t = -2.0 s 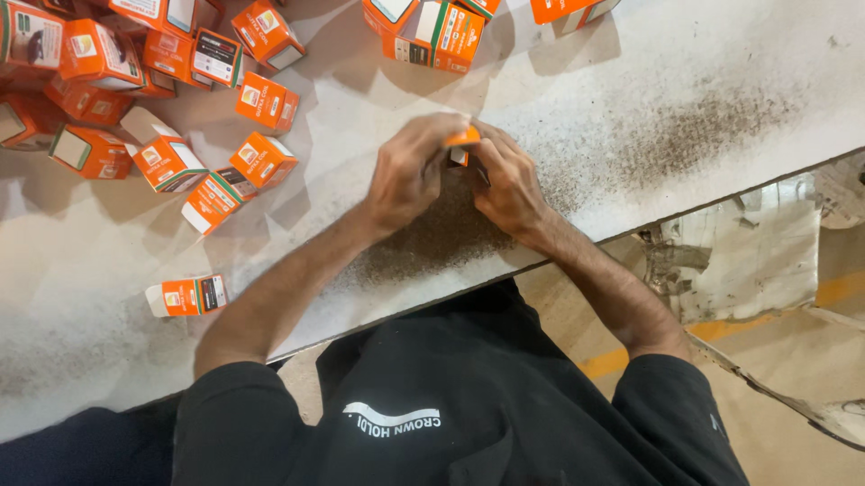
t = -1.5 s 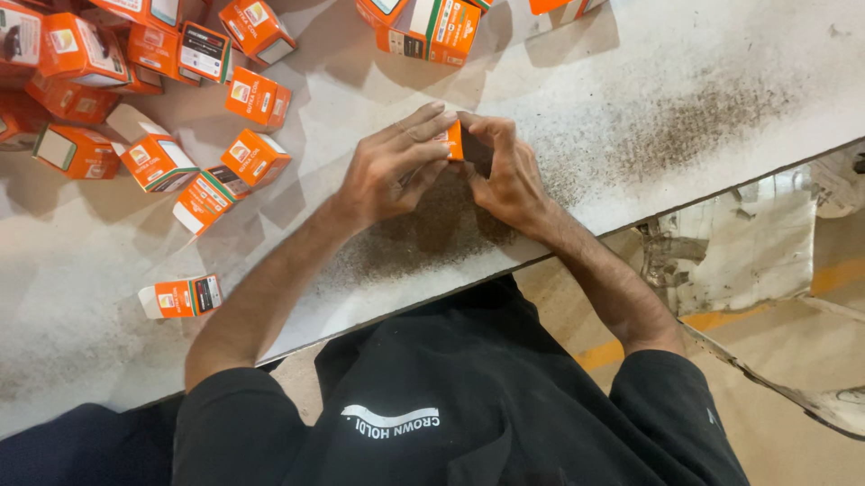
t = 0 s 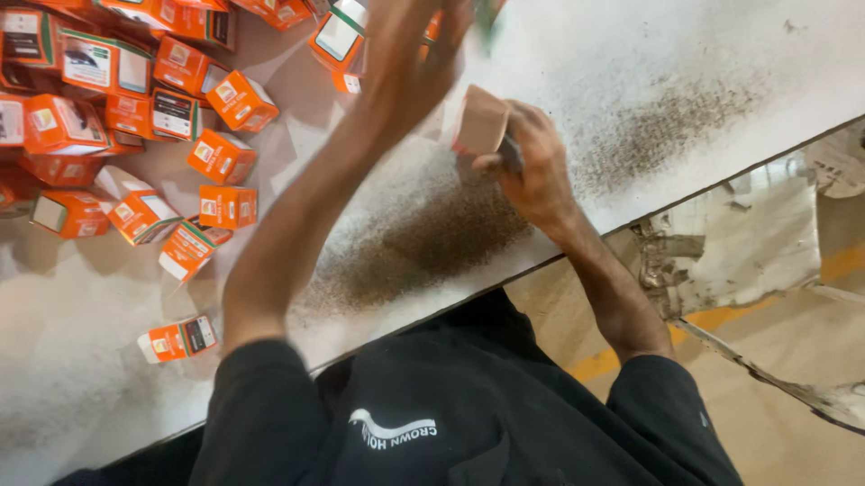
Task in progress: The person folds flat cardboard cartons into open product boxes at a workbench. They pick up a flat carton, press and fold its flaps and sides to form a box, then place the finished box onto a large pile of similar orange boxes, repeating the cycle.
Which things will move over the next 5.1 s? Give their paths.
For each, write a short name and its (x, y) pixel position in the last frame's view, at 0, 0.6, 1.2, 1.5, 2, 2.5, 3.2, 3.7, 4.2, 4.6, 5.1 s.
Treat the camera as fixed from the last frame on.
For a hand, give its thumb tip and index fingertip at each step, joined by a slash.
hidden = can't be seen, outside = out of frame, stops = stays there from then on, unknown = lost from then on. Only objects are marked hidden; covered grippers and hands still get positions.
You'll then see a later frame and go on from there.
orange product box: (482, 124) (444, 150) (437, 158) (435, 158) (444, 165) (445, 162) (277, 120) (261, 120) stops
orange product box: hidden hidden hidden hidden hidden hidden hidden (456, 31) (482, 112) (450, 138) (461, 153)
orange plastic packet: (473, 19) (445, 171) (441, 159) hidden hidden hidden hidden hidden hidden hidden hidden
orange plastic packet: hidden hidden hidden hidden hidden hidden hidden hidden hidden (460, 195) (444, 162)
left hand: (435, 47)/(431, 41) (440, 190)/(444, 162) (438, 153)/(427, 126) (429, 161)/(444, 138) (444, 153)/(442, 135) (442, 181)/(442, 165) (332, 140)/(329, 106) unknown
right hand: (474, 157)/(489, 107) (462, 177)/(451, 138) (454, 185)/(458, 131) (456, 179)/(444, 144) (444, 183)/(449, 146) (464, 172)/(476, 148) (445, 58)/(477, 17) (439, 54)/outside (478, 135)/(503, 90) (458, 167)/(470, 144) (455, 184)/(473, 151)

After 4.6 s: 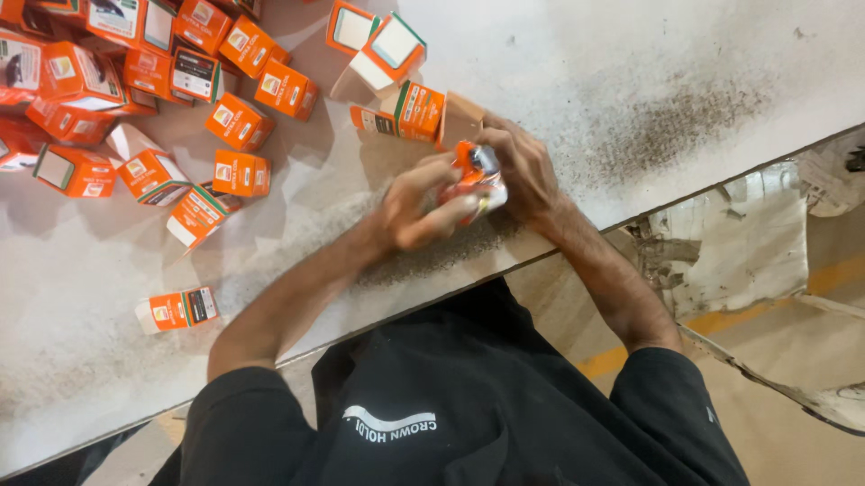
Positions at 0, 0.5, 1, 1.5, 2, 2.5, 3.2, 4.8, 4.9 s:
orange product box: (464, 127) (474, 142) (478, 149) (470, 143) (461, 135) (461, 139) (466, 142) (170, 19) (170, 19)
orange product box: (389, 51) (389, 51) (389, 51) (389, 51) (389, 51) (389, 51) (389, 51) (477, 123) (474, 125)
orange plastic packet: (476, 178) (458, 148) (470, 146) (458, 136) hidden hidden hidden hidden hidden
orange plastic packet: hidden hidden hidden hidden hidden hidden hidden outside (449, 31)
left hand: (465, 199)/(467, 188) (449, 164)/(449, 143) (461, 182)/(461, 128) (454, 143)/(431, 96) (446, 150)/(447, 117) (453, 138)/(457, 126) (457, 166)/(456, 157) (474, 3)/outside (442, 45)/(438, 17)
right hand: (469, 157)/(484, 133) (465, 174)/(486, 140) (465, 171)/(492, 130) (462, 175)/(491, 128) (466, 158)/(463, 119) (468, 156)/(472, 146) (476, 160)/(499, 141) (476, 151)/(479, 102) (473, 153)/(471, 105)

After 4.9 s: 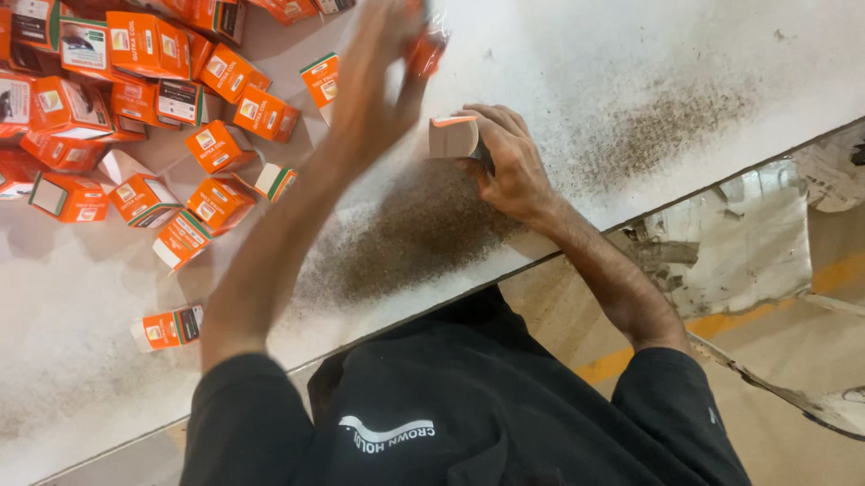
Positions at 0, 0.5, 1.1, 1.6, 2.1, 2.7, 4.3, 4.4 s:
orange product box: (457, 138) (433, 152) (425, 150) (424, 153) (434, 159) (446, 156) (143, 106) (143, 106)
orange product box: (323, 82) (323, 82) (323, 82) (323, 82) (323, 82) (323, 82) (451, 128) (450, 133)
orange plastic packet: (427, 47) (433, 160) (428, 148) hidden hidden hidden hidden hidden
left hand: (421, 61)/(416, 35) (420, 171)/(426, 148) (423, 137)/(423, 128) (410, 138)/(421, 126) (429, 174)/(433, 154) (444, 171)/(438, 162) unknown
right hand: (461, 163)/(456, 117) (452, 173)/(442, 127) (440, 168)/(448, 121) (437, 166)/(429, 131) (452, 161)/(461, 136) (462, 161)/(462, 134) (443, 159)/(453, 102) (442, 163)/(449, 116)

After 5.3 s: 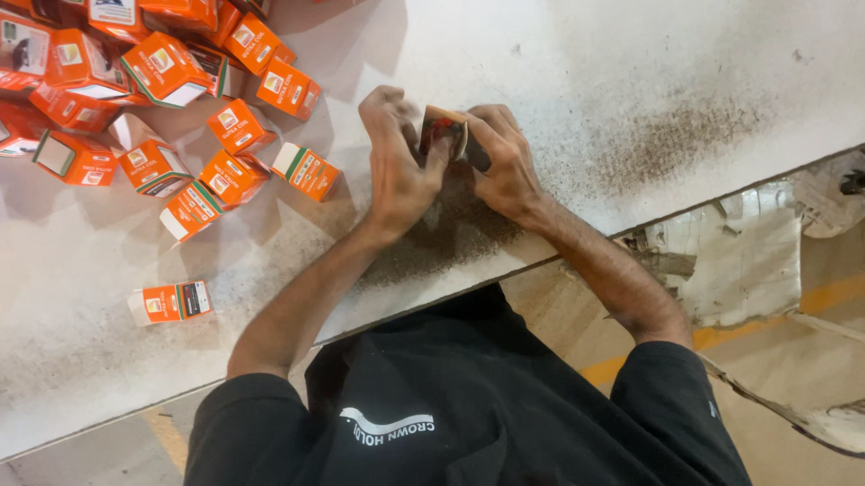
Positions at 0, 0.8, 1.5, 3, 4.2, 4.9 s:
orange product box: (447, 138) (440, 135) (448, 140) (325, 26) stops
orange product box: (307, 171) (307, 171) (307, 171) (466, 112) (435, 126) (447, 131)
left hand: (442, 135)/(434, 118) (440, 123)/(441, 118) (450, 180)/(431, 161) unknown
right hand: (455, 163)/(455, 115) (444, 160)/(443, 119) (456, 156)/(474, 116) (460, 145)/(469, 96) (450, 154)/(457, 115) (446, 154)/(459, 132)

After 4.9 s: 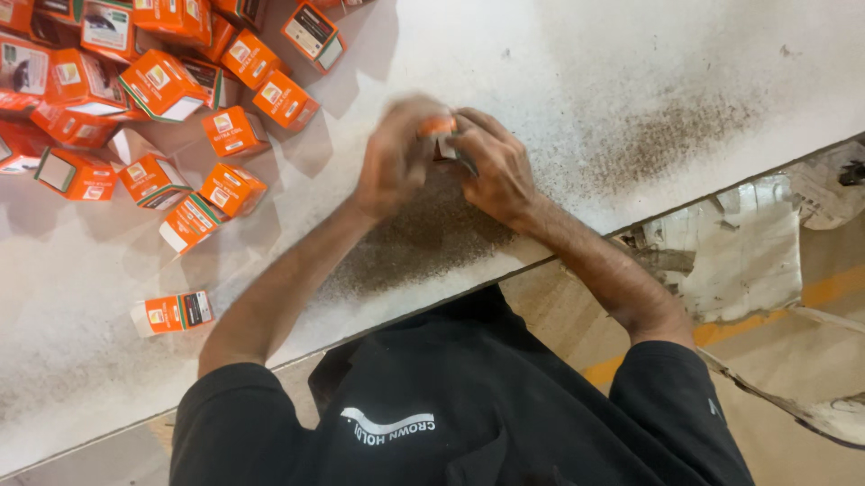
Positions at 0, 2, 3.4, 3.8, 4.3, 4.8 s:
orange product box: hidden (520, 42) (420, 145) (417, 153) (423, 162) (433, 158)
orange plastic packet: hidden outside (422, 150) hidden hidden hidden
left hand: (432, 141)/(441, 113) outside (415, 145)/(394, 121) (399, 159)/(416, 136) (408, 175)/(423, 150) (418, 178)/(417, 167)
right hand: (442, 158)/(454, 136) (495, 65)/(532, 19) (431, 176)/(439, 123) (430, 175)/(425, 145) (432, 172)/(442, 149) (438, 170)/(453, 149)

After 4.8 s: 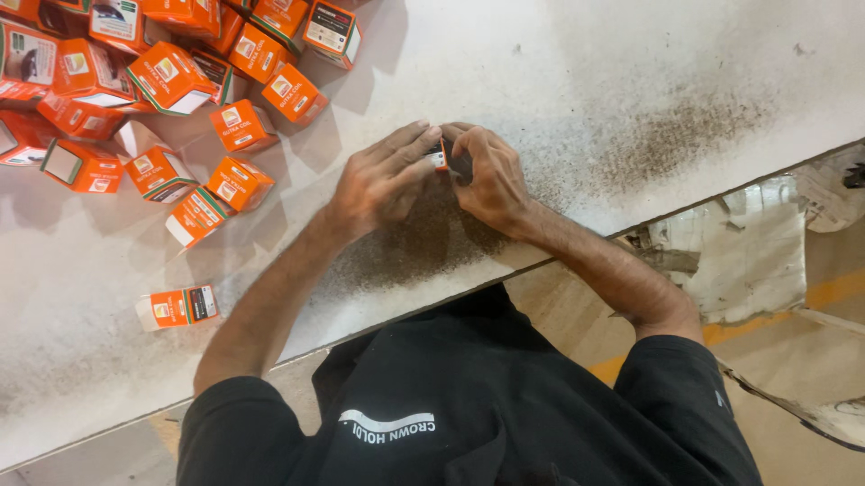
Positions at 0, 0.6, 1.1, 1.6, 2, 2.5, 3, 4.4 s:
orange product box: (441, 154) (357, 88) outside stops
orange product box: hidden hidden hidden (542, 69) (478, 138) (467, 131) (454, 129) (452, 131)
orange plastic packet: hidden hidden hidden outside (465, 141) (464, 133) (455, 130) hidden
left hand: (425, 175)/(424, 164) (370, 128)/(381, 105) unknown
right hand: (444, 167)/(460, 146) (465, 123)/(476, 78) unknown

